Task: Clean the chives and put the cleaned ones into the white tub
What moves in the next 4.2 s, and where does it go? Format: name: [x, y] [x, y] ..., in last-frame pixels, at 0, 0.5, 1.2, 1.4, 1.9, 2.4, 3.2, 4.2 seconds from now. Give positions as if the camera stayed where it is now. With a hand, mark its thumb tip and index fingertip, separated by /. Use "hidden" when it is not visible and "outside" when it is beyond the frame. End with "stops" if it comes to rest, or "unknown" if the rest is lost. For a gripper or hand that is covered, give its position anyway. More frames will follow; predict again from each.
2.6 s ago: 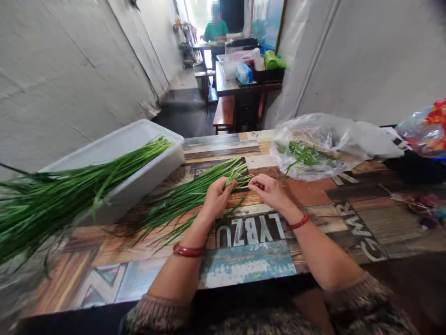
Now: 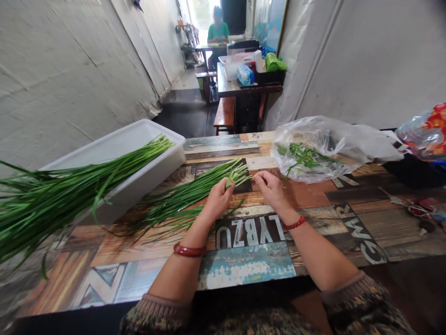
left hand: [234, 183]/[232, 191] [231, 181]/[232, 186] [238, 192]/[237, 190] [238, 192]/[235, 192] [237, 192]/[235, 194] [239, 192]/[237, 195] [239, 191]/[238, 195] [238, 189]/[234, 195]
right hand: [256, 177]/[254, 182] [250, 187]/[245, 182] [248, 189]/[247, 191] [249, 185]/[249, 188] [258, 179]/[251, 179] [249, 185]/[250, 188] [244, 190]/[242, 188] [250, 181]/[250, 184]

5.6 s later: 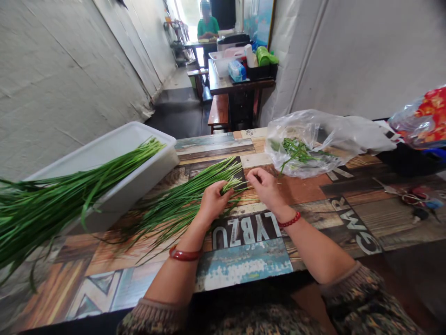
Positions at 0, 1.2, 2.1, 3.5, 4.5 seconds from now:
right hand: [250, 176]/[249, 180] [243, 186]/[243, 189] [251, 178]/[247, 178] [255, 175]/[251, 178] [245, 186]/[246, 189]

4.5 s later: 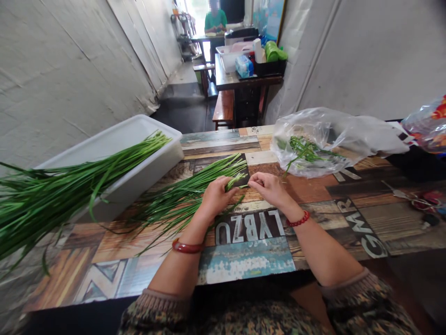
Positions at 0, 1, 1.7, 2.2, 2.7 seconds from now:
single torn chive leaf: hidden hidden [255, 202] [275, 152] [341, 129]
left hand: [238, 188]/[237, 186] [241, 192]/[237, 195] [237, 181]/[238, 183] [240, 185]/[234, 192] [240, 188]/[238, 191]
right hand: [249, 183]/[250, 186] [248, 188]/[250, 191] [242, 188]/[241, 194] [287, 151]/[274, 150] [301, 150]/[297, 139]

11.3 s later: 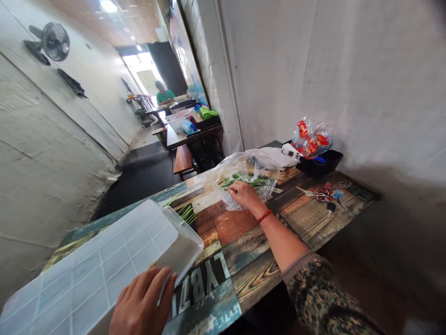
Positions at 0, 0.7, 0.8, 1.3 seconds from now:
clear plastic bag of chive scraps: [244, 180] [238, 191] stops
left hand: [177, 271]/[176, 263] [215, 213]/[217, 209] [215, 210]/[216, 206] [209, 206]/[213, 192]
right hand: [229, 190]/[228, 192] [240, 185]/[236, 185] [242, 184]/[239, 179] [232, 191]/[230, 188]

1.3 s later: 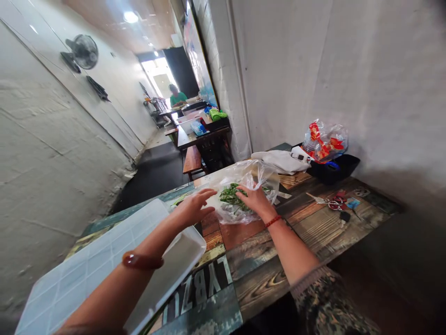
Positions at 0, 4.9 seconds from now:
right hand: [238, 194]/[237, 190] [206, 270]/[209, 275]

